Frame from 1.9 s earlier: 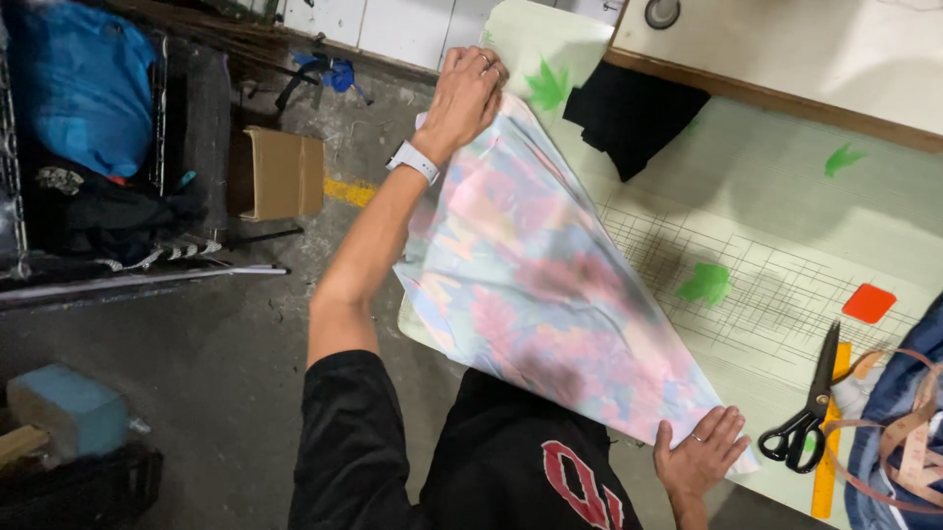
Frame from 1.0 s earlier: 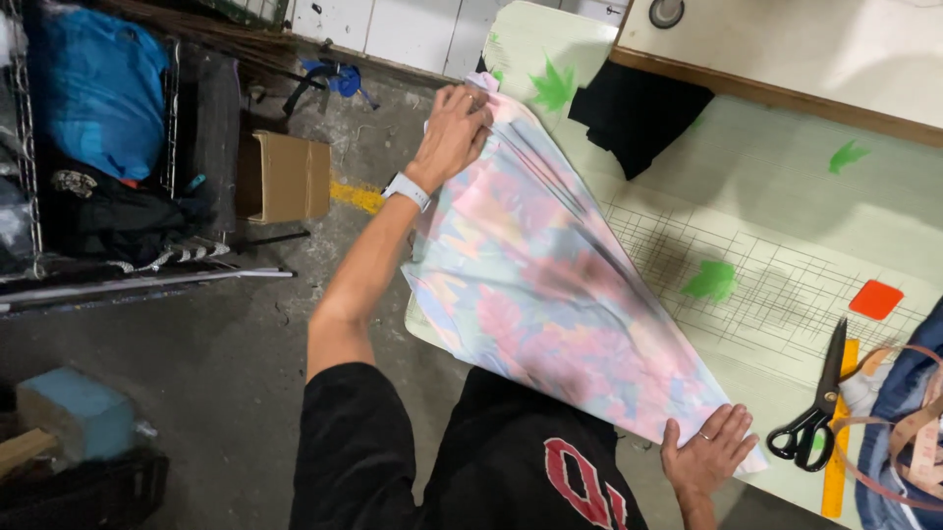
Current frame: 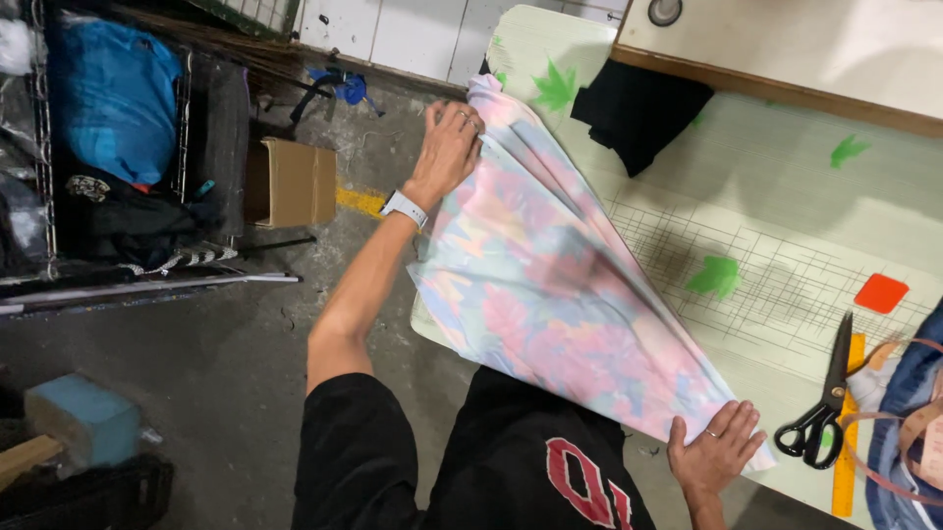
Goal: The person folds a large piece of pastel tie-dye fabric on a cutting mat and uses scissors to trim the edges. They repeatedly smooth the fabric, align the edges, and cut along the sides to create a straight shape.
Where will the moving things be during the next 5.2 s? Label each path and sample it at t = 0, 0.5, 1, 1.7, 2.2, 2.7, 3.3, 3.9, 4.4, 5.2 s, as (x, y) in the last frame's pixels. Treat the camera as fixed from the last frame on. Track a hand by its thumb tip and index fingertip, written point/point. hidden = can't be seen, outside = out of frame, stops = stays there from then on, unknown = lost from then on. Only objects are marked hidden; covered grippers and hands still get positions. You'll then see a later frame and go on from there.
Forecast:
pastel tie-dye fabric: (557, 287) (551, 282) (552, 290) (541, 286) (527, 273) stops
left hand: (475, 139)/(480, 131) (502, 107)/(516, 97) (511, 121)/(522, 124) (583, 220)/(599, 183) (652, 301)/(661, 289) (658, 304)/(662, 300) (656, 303)/(662, 291) (661, 297)/(656, 287) (637, 258)/(639, 245) (646, 279)/(638, 247)

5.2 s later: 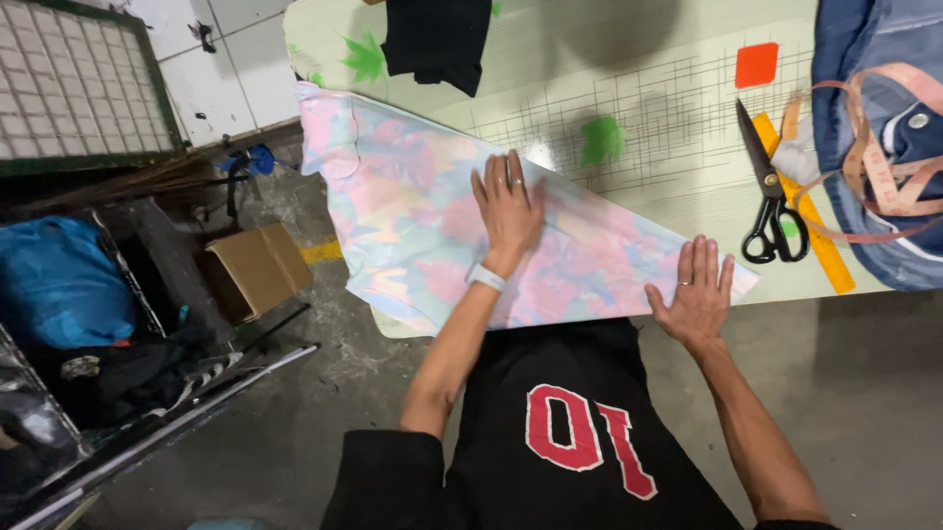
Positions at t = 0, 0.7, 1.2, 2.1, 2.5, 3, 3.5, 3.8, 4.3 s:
pastel tie-dye fabric: (471, 233) (482, 225) (482, 225) (482, 225) (482, 225) (482, 225) (492, 230) (473, 216) (475, 213)
left hand: (540, 177)/(513, 152) (598, 201)/(544, 165) (676, 259)/(671, 224) (684, 280)/(645, 254) (685, 276)/(648, 253) (686, 274)/(652, 253) (686, 276)/(649, 252) (682, 276)/(645, 251) (680, 280)/(639, 254)
right hand: (644, 284)/(685, 242) (644, 292)/(688, 245) (672, 297)/(694, 249) (697, 310)/(700, 272) (750, 271)/(760, 247) (796, 281)/(806, 259) (741, 285)/(749, 267) (722, 270)/(735, 260) (747, 267)/(750, 263)

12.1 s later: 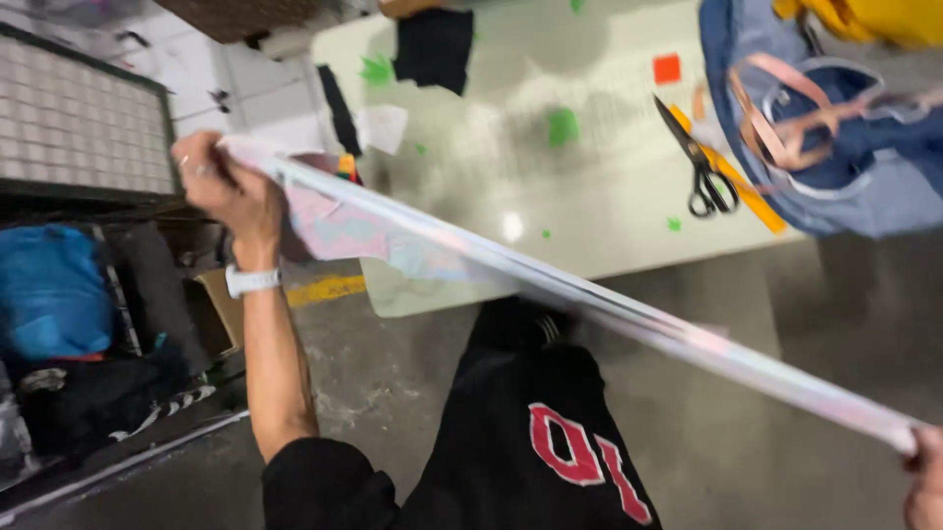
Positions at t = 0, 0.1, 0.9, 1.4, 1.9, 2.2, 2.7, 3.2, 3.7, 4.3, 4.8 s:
pastel tie-dye fabric: (494, 268) (497, 271) (498, 208) (487, 193) (475, 202) (501, 194) (500, 198) (506, 201) (508, 201) (505, 205) (502, 207)
left hand: (223, 154)/(229, 141) (237, 132)/(239, 103) (386, 97)/(389, 75) (456, 138)/(434, 105) (597, 202)/(596, 194) (695, 219)/(693, 214) (696, 217)/(700, 213) (685, 222)/(686, 212) (679, 218)/(675, 215) (685, 211)/(673, 174) (695, 203)/(658, 169)
right hand: (904, 429)/(897, 451) (878, 413)/(874, 424) (739, 253)/(743, 256) (732, 242)/(732, 243) (731, 243)/(731, 243) (731, 245)/(732, 245) (735, 245)/(734, 246) (736, 242)/(734, 242) (737, 242)/(736, 242) (740, 240)/(741, 240) (742, 241)/(750, 245)

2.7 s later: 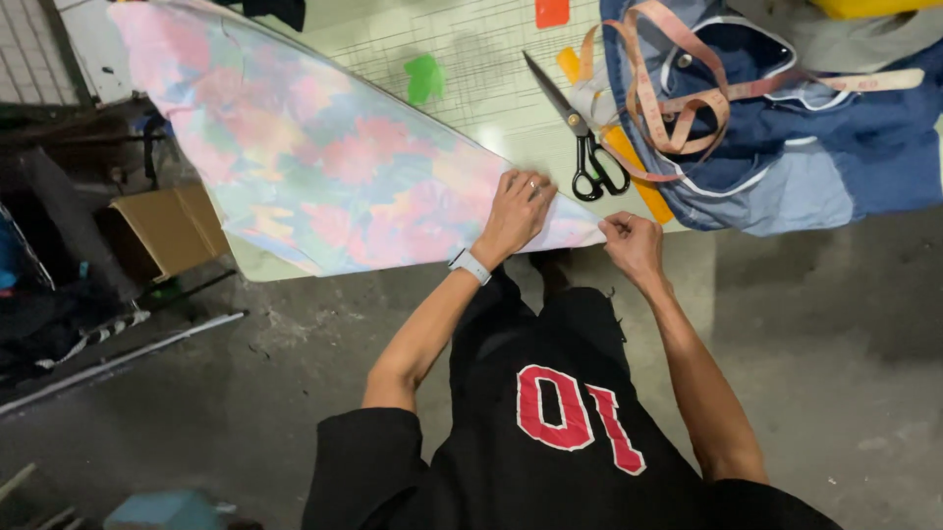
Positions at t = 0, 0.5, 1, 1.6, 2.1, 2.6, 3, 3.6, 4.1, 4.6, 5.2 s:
pastel tie-dye fabric: (321, 165) (330, 167) (335, 167) (334, 171) (337, 170) (331, 175) (328, 183) (326, 165) (323, 158) (321, 159) (330, 163)
left hand: (552, 195)/(557, 190) (544, 198)/(544, 187) (542, 190)/(538, 187) (547, 183)/(529, 140) (552, 179)/(512, 133) (551, 186)/(501, 133) (453, 136)/(452, 124) (447, 139)/(447, 126) (450, 137)/(443, 128) (452, 122)/(437, 117) (484, 154)/(442, 124)
right hand: (605, 224)/(605, 224) (603, 222)/(602, 221) (603, 223)/(603, 222) (604, 222)/(608, 220) (610, 221)/(620, 226) stops

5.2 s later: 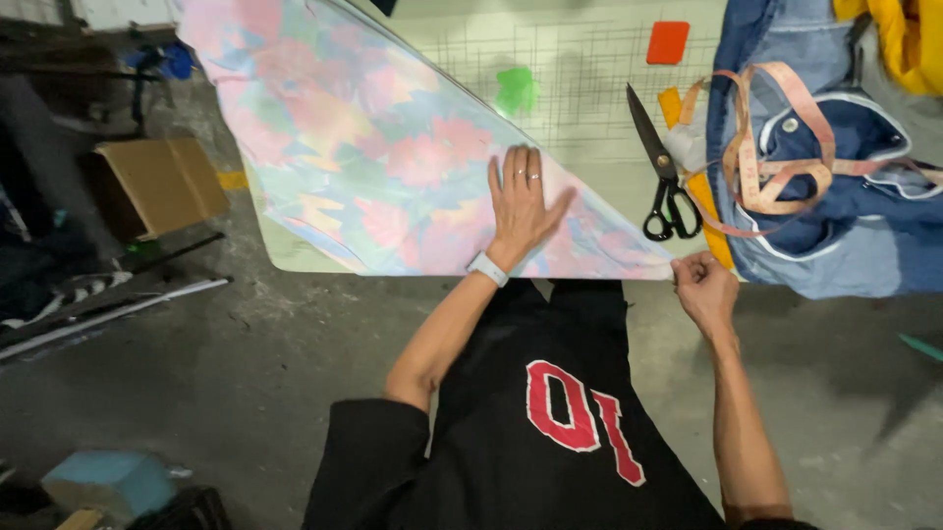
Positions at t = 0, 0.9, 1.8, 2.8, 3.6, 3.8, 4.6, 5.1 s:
pastel tie-dye fabric: (398, 165) (455, 209) (559, 260) stops
black tailor's scissors: (666, 171) (666, 171) (665, 168) (729, 325) (710, 314) (712, 313) (690, 292) (679, 291)
left hand: (572, 187)/(535, 150) (628, 247)/(614, 218) (628, 255)/(609, 220) (643, 260)/(617, 223) (636, 253)/(611, 217) (635, 254)/(611, 217) (617, 245)/(610, 217) (614, 242)/(608, 215)
right hand: (675, 262)/(680, 268) (677, 262)/(690, 267) (665, 224)/(682, 208) (745, 360)/(762, 358) (721, 349)/(758, 350) (725, 347)/(751, 352) (707, 328)/(729, 333) (692, 327)/(726, 331)

